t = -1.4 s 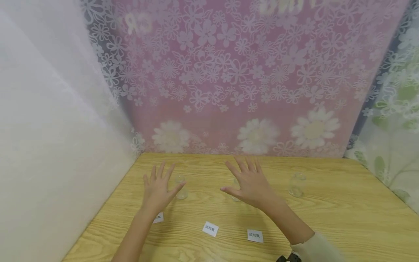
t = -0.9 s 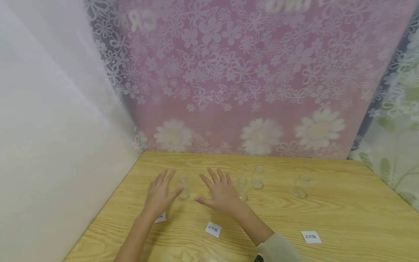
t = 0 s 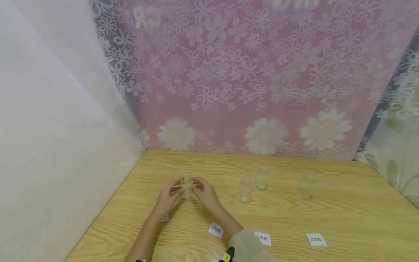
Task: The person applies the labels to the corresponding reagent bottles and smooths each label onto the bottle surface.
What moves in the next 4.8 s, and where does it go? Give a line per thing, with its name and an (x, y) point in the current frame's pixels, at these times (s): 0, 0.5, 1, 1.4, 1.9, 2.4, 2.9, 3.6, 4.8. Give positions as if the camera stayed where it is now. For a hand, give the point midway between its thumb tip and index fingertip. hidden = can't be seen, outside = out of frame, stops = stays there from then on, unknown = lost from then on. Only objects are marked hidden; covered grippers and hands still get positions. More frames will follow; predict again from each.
white printed label: (165, 217) (165, 217) (165, 217) (165, 217) (162, 217) (161, 217) (168, 218) (183, 217) (185, 217)
left hand: (188, 183) (187, 185) (187, 189) (183, 189) (165, 208) (164, 216) (171, 217) (185, 215) (187, 216)
right hand: (195, 182) (194, 184) (194, 188) (198, 189) (175, 212) (171, 215) (178, 216) (192, 216) (194, 216)

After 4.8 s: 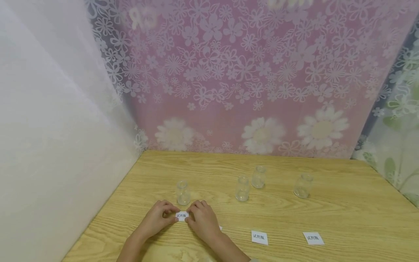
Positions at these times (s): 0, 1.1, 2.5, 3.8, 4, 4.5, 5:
left hand: (184, 215) (184, 214) (183, 206) (184, 207) (184, 208) (184, 209) (180, 205)
right hand: (191, 215) (191, 214) (195, 203) (187, 208) (185, 209) (186, 209) (189, 208)

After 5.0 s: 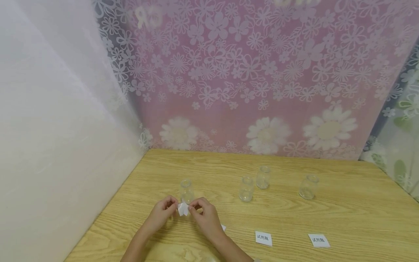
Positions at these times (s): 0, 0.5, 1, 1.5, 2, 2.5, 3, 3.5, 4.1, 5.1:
blank label backing paper: (181, 208) (178, 207) (174, 208) stops
left hand: (184, 204) (178, 203) (175, 205) (171, 205) (172, 204) (172, 203) (172, 202) (181, 200) (191, 208) (192, 208)

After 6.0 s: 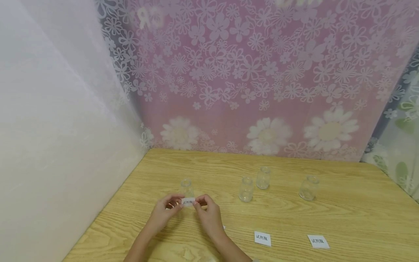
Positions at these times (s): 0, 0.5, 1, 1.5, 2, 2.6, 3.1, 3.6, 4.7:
left hand: (188, 201) (186, 201) (186, 199) (186, 198) (186, 197) (186, 197) (186, 196) (186, 196) (186, 190)
right hand: (198, 201) (197, 202) (197, 200) (197, 199) (197, 198) (197, 198) (197, 197) (197, 196) (195, 193)

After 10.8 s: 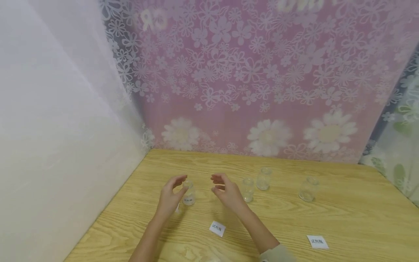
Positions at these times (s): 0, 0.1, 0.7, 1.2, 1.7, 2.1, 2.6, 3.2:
small clear glass bottle: (247, 190) (247, 190) (247, 190) (247, 190) (241, 191) (233, 192) (225, 192) (218, 195)
left hand: (192, 182) (199, 179) (242, 185) (248, 186) (242, 187) (234, 188) (226, 189) (220, 190)
right hand: (216, 182) (225, 177) (258, 182) (255, 188) (248, 189) (241, 189) (232, 190) (226, 192)

